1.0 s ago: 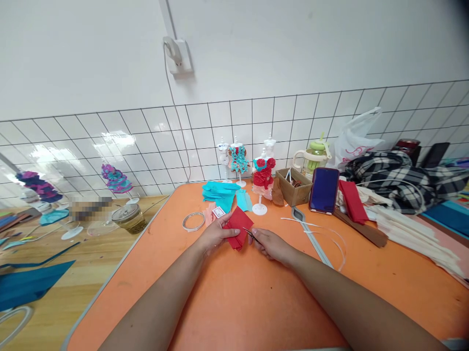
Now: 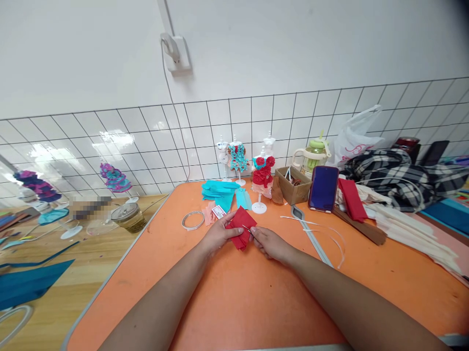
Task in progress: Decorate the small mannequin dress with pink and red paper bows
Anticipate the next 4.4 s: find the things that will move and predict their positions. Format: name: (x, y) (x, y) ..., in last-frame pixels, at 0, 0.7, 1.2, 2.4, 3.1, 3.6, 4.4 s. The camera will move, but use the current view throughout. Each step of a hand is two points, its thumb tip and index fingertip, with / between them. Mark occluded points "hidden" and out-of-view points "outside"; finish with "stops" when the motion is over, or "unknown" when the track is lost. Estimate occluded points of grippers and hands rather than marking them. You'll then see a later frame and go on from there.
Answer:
folded red paper piece: (239, 240) (239, 243) (241, 243) (243, 244) (243, 247) (244, 250) (226, 250)
black thread snips: (250, 231) (249, 231) (249, 231) (252, 231) (250, 232) (252, 231) (257, 242)
left hand: (244, 229)/(244, 212) (245, 231)/(246, 213) (245, 231)/(245, 213) (244, 226)/(244, 212) (247, 229)/(246, 213) (248, 229)/(246, 213) (234, 230)/(231, 225)
right hand: (250, 225)/(252, 240) (251, 225)/(252, 240) (250, 226)/(253, 240) (252, 225)/(258, 239) (251, 226)/(257, 241) (251, 225)/(258, 240) (255, 240)/(264, 249)

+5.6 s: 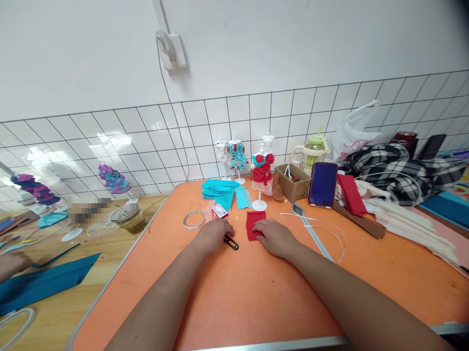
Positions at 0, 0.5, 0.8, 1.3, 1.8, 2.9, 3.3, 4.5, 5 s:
red paper square: (255, 225) (255, 227) (255, 227) (255, 227) (255, 227) (253, 230) (242, 229) (246, 219) (246, 219)
short white tape strip: hidden hidden hidden (308, 220) (269, 236) hidden hidden (258, 229) (252, 232)
left hand: (223, 238)/(233, 238) (232, 233)/(240, 234) (231, 234)/(241, 234) (235, 235)/(243, 237) (261, 243)/(263, 233) (225, 216)/(229, 211) (226, 216)/(221, 215) (248, 228)/(251, 230) (249, 231)/(245, 235)
right hand: (259, 236)/(252, 231) (323, 232)/(321, 231) (325, 234)/(321, 232) (310, 221)/(313, 223) (269, 240)/(266, 242) (269, 239)/(256, 208) (254, 234)/(244, 206) (257, 230)/(253, 232) (255, 232)/(255, 235)

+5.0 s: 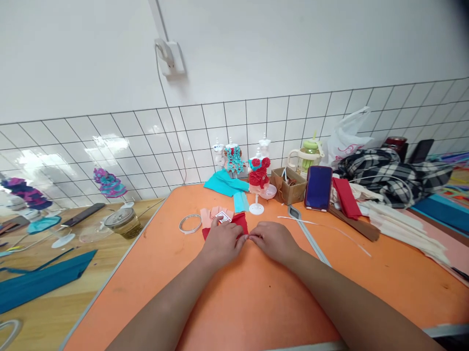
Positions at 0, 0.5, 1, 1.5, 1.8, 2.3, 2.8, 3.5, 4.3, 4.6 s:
short white tape strip: (249, 236) (248, 236) (240, 243) (245, 224) (245, 223) (247, 224) (245, 222) (246, 224) (247, 225) (250, 228)
left hand: (246, 235)/(242, 240) (247, 239)/(247, 243) (247, 232)/(247, 237) (245, 229)/(246, 218) (244, 228)/(245, 217) (247, 230)/(247, 218) (245, 230)/(246, 217) (243, 226)/(241, 234) (245, 232)/(249, 233) (246, 233)/(251, 237)
right hand: (251, 236)/(252, 240) (250, 237)/(252, 242) (256, 228)/(249, 229) (304, 221)/(299, 211) (306, 229)/(301, 220) (297, 216)/(295, 215) (259, 231)/(249, 230) (263, 216)/(266, 220) (254, 232)/(245, 229) (253, 234)/(247, 232)

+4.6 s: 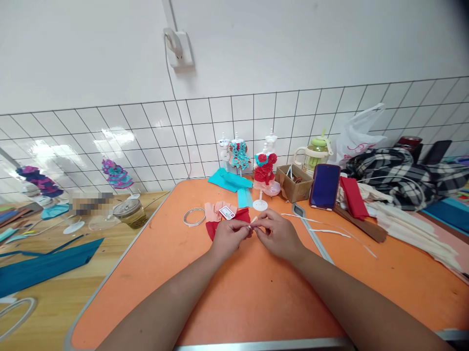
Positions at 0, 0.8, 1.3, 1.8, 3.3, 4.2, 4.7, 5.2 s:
short white tape strip: (254, 222) (256, 222) (260, 217) (262, 216) (290, 171) hidden hidden hidden
left hand: (250, 227)/(255, 231) (254, 229)/(258, 232) (244, 219)/(246, 222) (245, 219)/(250, 218) (245, 225)/(243, 226) (247, 219)/(246, 221) (254, 229)/(257, 233) (255, 234)/(256, 238)
right hand: (257, 229)/(251, 226) (259, 219)/(259, 223) (267, 217)/(270, 220) (270, 217)/(273, 219) (298, 171)/(293, 168) (263, 222)/(259, 224) (261, 226)/(255, 226) (264, 229)/(253, 224)

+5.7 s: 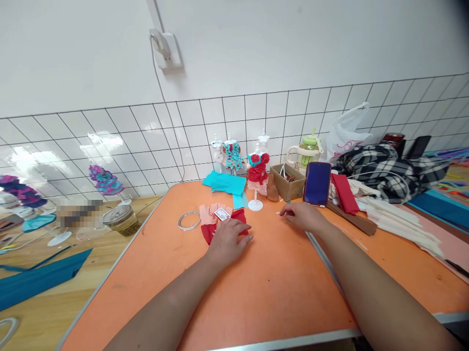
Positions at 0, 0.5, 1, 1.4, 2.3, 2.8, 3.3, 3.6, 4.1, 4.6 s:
red paper square: (239, 218) (239, 218) (239, 218) (235, 225) (247, 241) (248, 227) (247, 226) (247, 225) (247, 226) (250, 227)
left hand: (252, 237)/(252, 229) (252, 237)/(254, 236) (223, 219)/(226, 216) (220, 224)/(226, 218) (242, 232)/(239, 218) (254, 247)/(255, 247) (252, 245)/(250, 246) (250, 242)/(249, 246) (246, 239)/(246, 242) (246, 236)/(244, 224)
right hand: (285, 217)/(281, 216) (296, 222)/(292, 223) (288, 213)/(288, 214) (244, 246)/(239, 240) (259, 254)/(253, 250) (259, 244)/(255, 241) (259, 241)/(258, 243) (260, 240)/(259, 242) (260, 240)/(259, 241) (256, 234)/(253, 234)

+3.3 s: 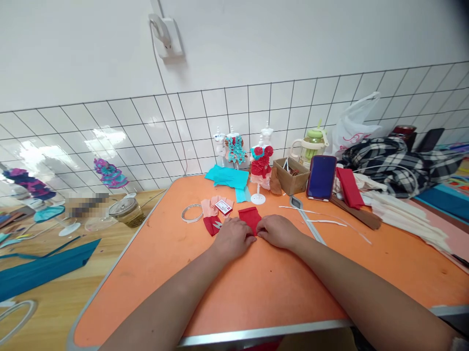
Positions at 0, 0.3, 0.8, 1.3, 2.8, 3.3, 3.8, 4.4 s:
left hand: (254, 237)/(252, 238) (252, 234)/(251, 238) (249, 231)/(248, 234) (248, 229)/(246, 217) (251, 236)/(253, 234) (251, 235)/(252, 234) stops
right hand: (261, 233)/(260, 235) (262, 233)/(261, 235) (262, 232)/(261, 234) (258, 227)/(255, 226) (293, 165)/(290, 165) (278, 192)/(275, 191) (259, 232)/(257, 233) (260, 231)/(256, 227)

